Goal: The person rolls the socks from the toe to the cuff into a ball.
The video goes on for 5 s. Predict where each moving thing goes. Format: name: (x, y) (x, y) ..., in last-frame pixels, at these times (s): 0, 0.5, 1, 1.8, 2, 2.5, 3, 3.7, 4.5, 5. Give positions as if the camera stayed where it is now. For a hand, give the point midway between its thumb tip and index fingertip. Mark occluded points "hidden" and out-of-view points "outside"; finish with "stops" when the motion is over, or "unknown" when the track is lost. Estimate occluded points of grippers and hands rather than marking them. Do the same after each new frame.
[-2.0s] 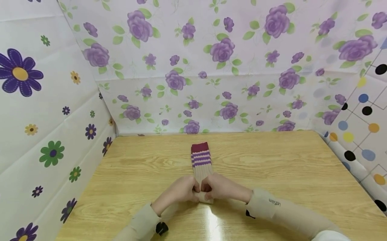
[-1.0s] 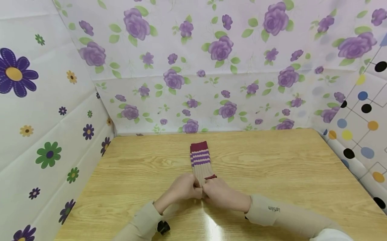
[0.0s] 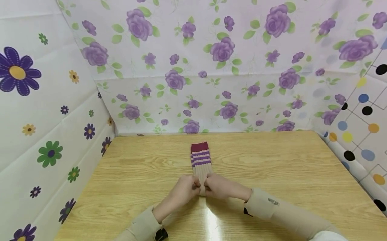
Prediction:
left hand: (197, 186) (199, 189) (192, 184) (199, 183) (199, 181) (199, 185) (201, 184) (197, 180) (199, 172) (198, 169)
right hand: (205, 190) (205, 188) (205, 184) (205, 186) (206, 185) (208, 182) (207, 178) (204, 174) (204, 176) (205, 172)

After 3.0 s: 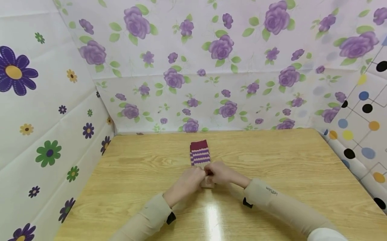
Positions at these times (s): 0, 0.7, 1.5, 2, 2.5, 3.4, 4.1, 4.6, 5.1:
left hand: (200, 182) (196, 179) (198, 171) (198, 168) (199, 165) (199, 170) (198, 173) stops
right hand: (206, 177) (203, 173) (203, 175) (204, 170) (203, 166) (207, 166) (204, 165) (207, 175) (207, 173)

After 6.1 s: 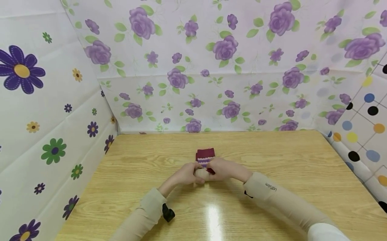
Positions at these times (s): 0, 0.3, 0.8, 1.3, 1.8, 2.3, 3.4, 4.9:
left hand: (203, 175) (202, 172) (203, 171) (204, 170) (202, 168) (202, 168) (205, 169) (205, 165)
right hand: (207, 173) (208, 172) (208, 169) (209, 166) (208, 165) (208, 169) (207, 170) (209, 168)

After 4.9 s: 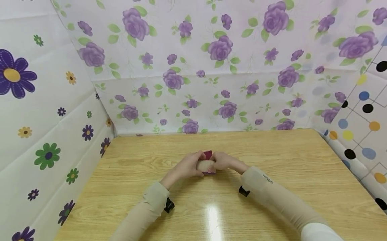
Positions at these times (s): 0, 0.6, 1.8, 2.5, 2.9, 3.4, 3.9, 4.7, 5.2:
beige socks with purple stripes and maroon cuffs: (206, 163) (207, 163) (205, 158) (203, 156) (203, 156) (202, 156) (203, 160) (200, 163) (203, 164)
left hand: (203, 166) (201, 165) (201, 159) (199, 153) (199, 153) (198, 154) (199, 159) (199, 157) (202, 164)
right hand: (207, 169) (208, 160) (207, 159) (204, 154) (202, 153) (201, 154) (203, 161) (201, 161) (205, 166)

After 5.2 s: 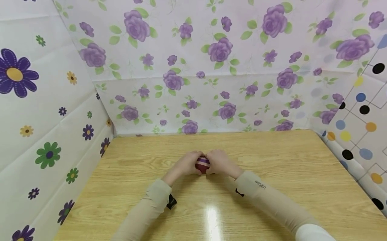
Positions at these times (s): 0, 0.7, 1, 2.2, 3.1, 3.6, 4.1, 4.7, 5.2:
beige socks with purple stripes and maroon cuffs: (203, 164) (203, 166) (205, 159) (205, 155) (206, 158) (207, 159) (208, 165) (211, 165) (206, 163)
left hand: (201, 164) (202, 166) (203, 157) (202, 149) (206, 152) (205, 154) (206, 163) (212, 159) (205, 153)
right hand: (205, 166) (205, 169) (204, 163) (206, 146) (211, 148) (212, 142) (206, 150) (212, 149) (214, 152)

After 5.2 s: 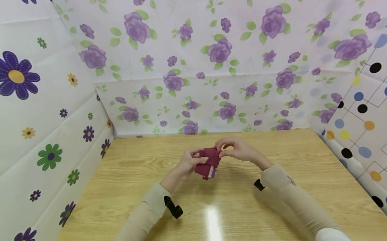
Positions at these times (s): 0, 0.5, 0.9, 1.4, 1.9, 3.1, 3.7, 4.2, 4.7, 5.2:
beige socks with purple stripes and maroon cuffs: (207, 163) (200, 145) (202, 139) (208, 140) (210, 141) (208, 146) (210, 149) (208, 149) (206, 151) (207, 153)
left hand: (206, 153) (196, 140) (195, 132) (200, 137) (202, 137) (209, 144) (212, 147) (207, 144) (207, 146) (208, 147)
right hand: (215, 152) (212, 151) (205, 152) (214, 145) (216, 141) (217, 142) (216, 143) (213, 150) (214, 156) (209, 148)

